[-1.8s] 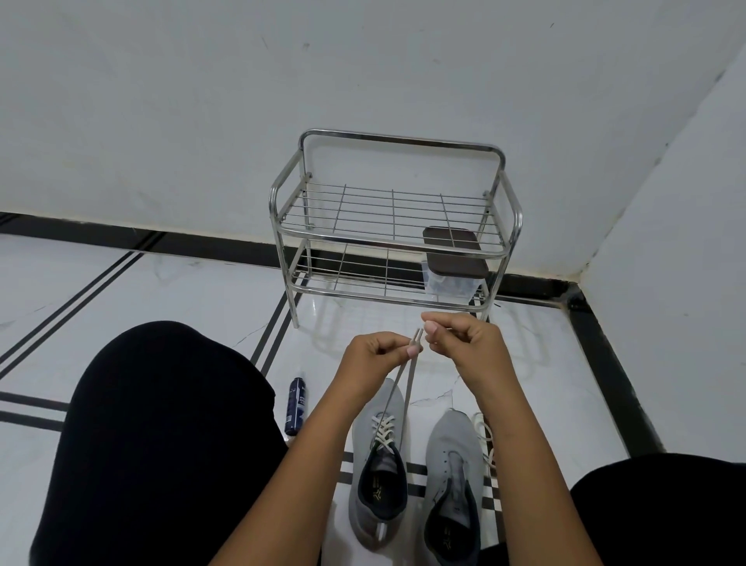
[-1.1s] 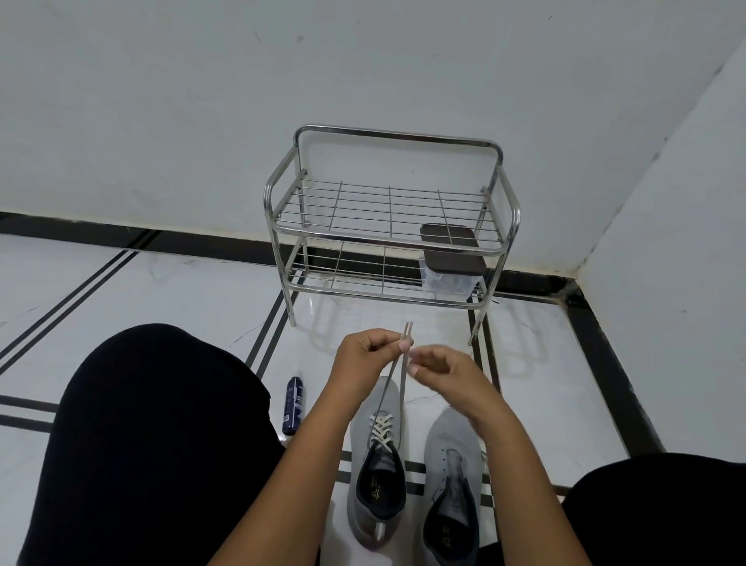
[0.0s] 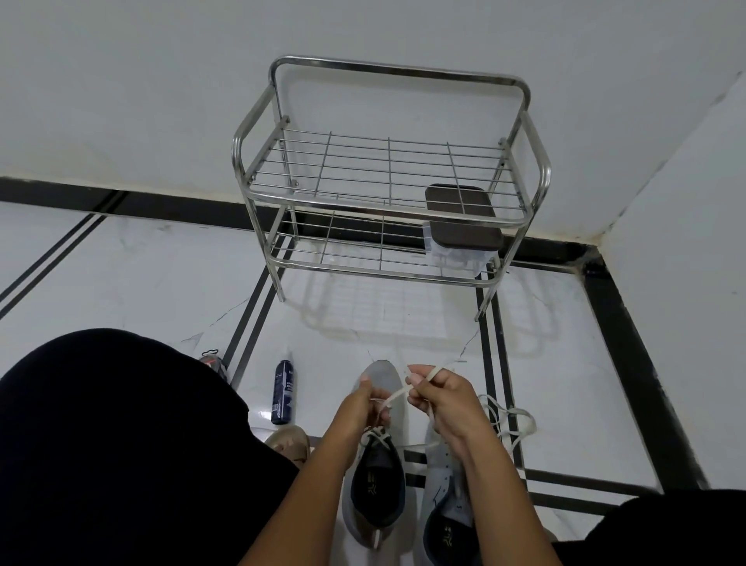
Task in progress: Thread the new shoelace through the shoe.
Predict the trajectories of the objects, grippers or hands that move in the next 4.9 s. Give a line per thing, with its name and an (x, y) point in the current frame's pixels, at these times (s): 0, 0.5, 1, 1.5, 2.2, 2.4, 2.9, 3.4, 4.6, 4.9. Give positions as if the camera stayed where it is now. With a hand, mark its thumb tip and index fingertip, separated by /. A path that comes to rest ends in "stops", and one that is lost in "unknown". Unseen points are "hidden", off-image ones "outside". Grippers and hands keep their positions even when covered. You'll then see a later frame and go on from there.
white shoelace: (394, 403) (392, 410) (385, 412) (379, 415) (378, 431) (378, 432) (376, 440) (374, 426) (379, 429) (381, 429)
left hand: (366, 374)/(395, 401) (387, 391)/(403, 406) (373, 377)/(387, 387) (302, 375)/(309, 365) (352, 440)/(359, 439) (342, 437)/(347, 438) (350, 414)/(354, 420) (340, 411)/(342, 416) (372, 427)/(378, 418) (375, 428)/(380, 421)
right hand: (410, 379)/(405, 369) (415, 394)/(402, 397) (421, 404)/(403, 407) (431, 393)/(423, 390) (398, 441)/(397, 447) (407, 446)/(405, 457) (402, 410)/(397, 426) (407, 401)/(402, 412) (381, 420)/(376, 411) (386, 421)/(384, 416)

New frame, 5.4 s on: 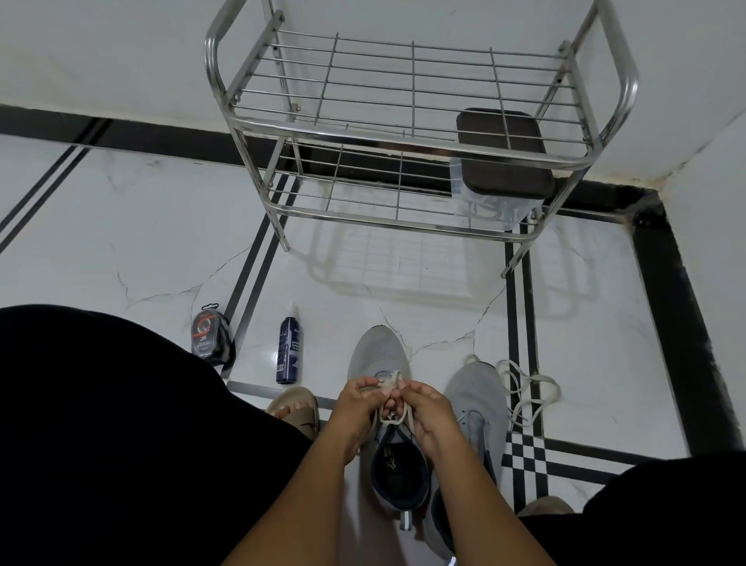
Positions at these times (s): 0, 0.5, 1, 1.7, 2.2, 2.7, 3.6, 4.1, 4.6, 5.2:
grey sneaker: (389, 425) (389, 425) (389, 425) (389, 425) (389, 425) (389, 425) (389, 425) (389, 425) (389, 425) (385, 408)
white shoelace: (392, 397) (390, 400) (389, 403) (393, 405) (394, 405) (385, 408) (383, 406) (383, 400) (382, 397) (372, 370)
left hand: (389, 392)/(381, 382) (394, 397)/(385, 386) (389, 401)/(387, 386) (389, 402)/(395, 402) (387, 406)/(392, 409) (383, 410)/(387, 405) (351, 401)/(358, 404) (355, 401)/(356, 391) (348, 396)/(347, 386) (376, 430)/(361, 429)
right hand: (396, 387)/(392, 385) (392, 392)/(378, 390) (390, 381)/(384, 395) (393, 396)/(389, 390) (392, 389)/(380, 389) (390, 404)/(392, 404) (426, 408)/(428, 418) (409, 390)/(408, 394) (426, 390)/(425, 396) (419, 448)/(422, 441)

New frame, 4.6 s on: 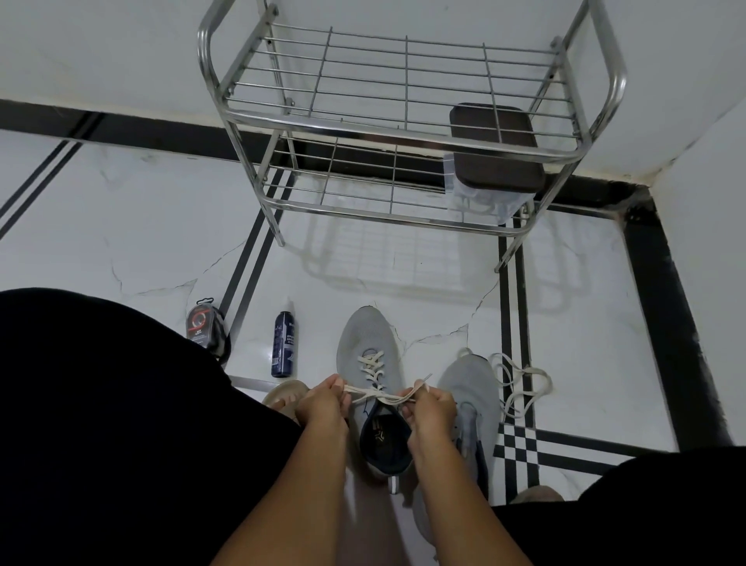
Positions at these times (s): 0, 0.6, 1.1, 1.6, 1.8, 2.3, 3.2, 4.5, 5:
grey sneaker: (377, 398) (379, 405) (364, 384) (367, 373) stops
grey sneaker: (464, 446) (464, 446) (460, 455) (423, 414) (425, 412) (436, 421) (438, 451) stops
white shoelace: (375, 389) (365, 363) stops
white shoelace: (519, 384) (519, 384) (519, 384) (519, 384) (508, 378) (510, 388) (547, 405) (537, 371) (505, 447)
left hand: (342, 389)/(342, 379) (370, 421)/(356, 421) (363, 392)/(365, 360) (411, 415)/(423, 392) (416, 410)/(423, 396) (427, 417)/(432, 416) (494, 385)/(495, 404) (423, 322)/(436, 323) (476, 414)/(476, 429)
right hand: (419, 382)/(419, 388) (412, 438)/(416, 432) (471, 446)/(483, 455) (498, 407)/(485, 414) (502, 403)/(491, 394) (493, 414)/(488, 404) (585, 389)/(595, 377) (654, 387)/(635, 373) (476, 377)/(471, 380)

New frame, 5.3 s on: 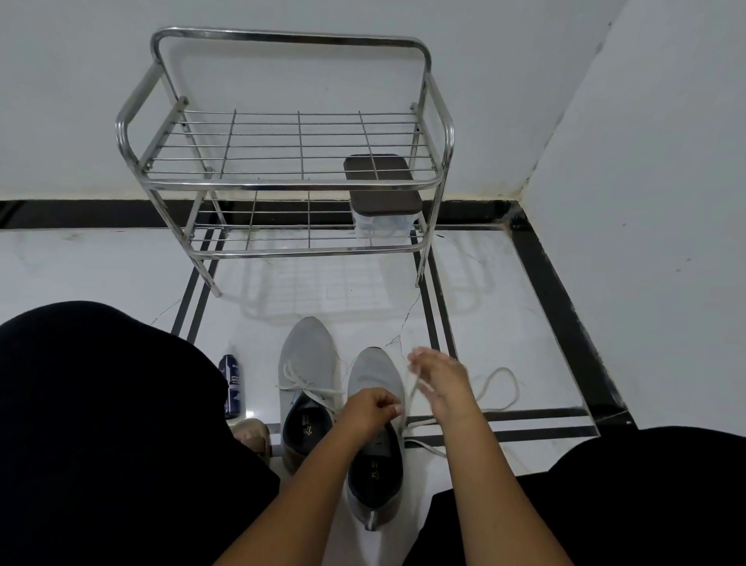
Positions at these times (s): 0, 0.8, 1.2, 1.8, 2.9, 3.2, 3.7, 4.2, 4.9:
grey sneaker: (375, 438) (374, 464) stops
white shoelace: (420, 411) (458, 408) (456, 405) (457, 406) (458, 405) (458, 405) (459, 406) (428, 408) (414, 415)
left hand: (400, 408)/(399, 411) (359, 431)/(350, 430) (351, 425)/(353, 431) (358, 425)/(358, 437) (362, 427)/(363, 432) (361, 430)/(364, 432) (356, 414)/(358, 417) (261, 329)/(263, 323) (291, 367)/(298, 370)
right hand: (414, 359)/(413, 352) (390, 425)/(392, 427) (373, 431)/(371, 431) (372, 426)/(371, 431) (370, 433)/(371, 432) (370, 437)/(372, 434) (386, 438)/(394, 446) (407, 448)/(402, 446) (399, 447)/(399, 446)

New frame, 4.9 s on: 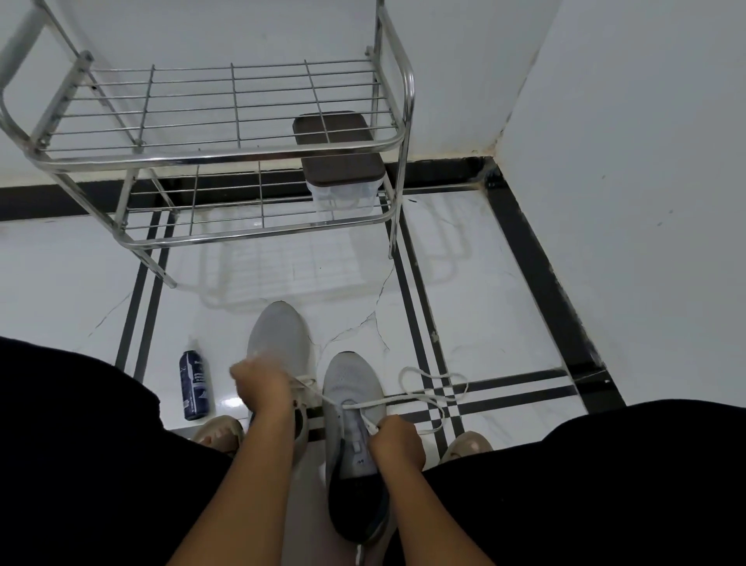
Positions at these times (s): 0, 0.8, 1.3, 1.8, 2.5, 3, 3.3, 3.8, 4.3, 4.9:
white shoelace: (392, 398) (376, 400) (378, 401) (365, 401) (358, 396) (368, 387) (378, 398) (372, 397) (368, 397) (367, 401)
left hand: (254, 362)/(264, 363) (284, 378)/(282, 382) (322, 392)/(306, 373) (330, 408)/(324, 420) (332, 402)/(329, 413) (325, 390)/(335, 395) (322, 389)/(329, 395) (345, 430)/(331, 426) (339, 430)/(331, 424) (337, 431)/(336, 427)
right hand: (378, 432)/(380, 429) (382, 432)/(382, 428) (370, 406)/(369, 421) (367, 413)/(362, 414) (356, 398)/(362, 401) (436, 320)/(431, 320) (467, 336)/(477, 328) (359, 405)/(365, 411) (366, 403)/(363, 406) (375, 406)/(366, 398)

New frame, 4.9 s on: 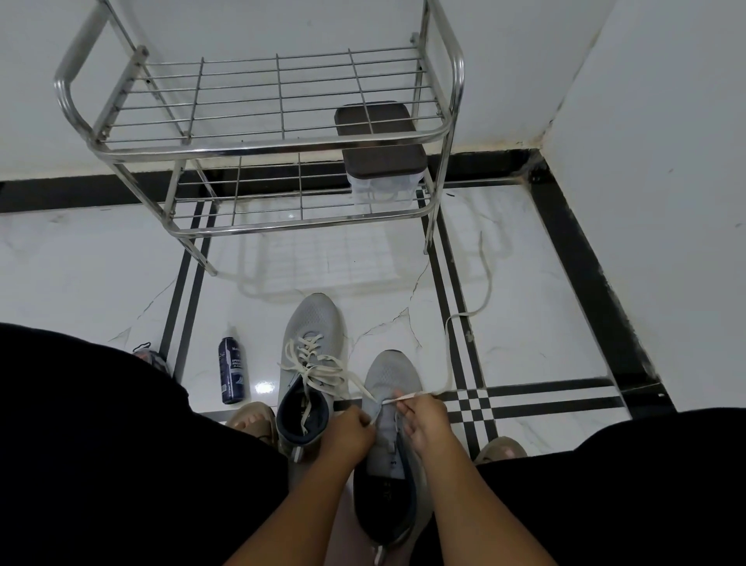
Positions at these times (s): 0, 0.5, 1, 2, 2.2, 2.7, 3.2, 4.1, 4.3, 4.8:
white shoelace: (399, 398) (399, 400) (403, 404) (399, 401) (399, 398) (398, 398) (446, 330) (422, 320) (401, 320) (399, 334)
left hand: (367, 426)/(367, 422) (370, 406)/(365, 412) (355, 395)/(357, 398) (365, 398)/(369, 396) (388, 426)/(377, 416) (374, 423)/(371, 418) (425, 341)/(432, 357) (399, 332)/(401, 352) (368, 321)/(366, 332) (401, 326)/(408, 331)
right hand: (406, 403)/(397, 394) (401, 401)/(400, 411) (401, 420)/(408, 434) (406, 402)/(406, 414) (393, 398)/(401, 410) (419, 377)/(418, 375) (477, 299)/(468, 291) (456, 286)/(454, 290) (451, 299)/(447, 300) (415, 315)/(413, 318)

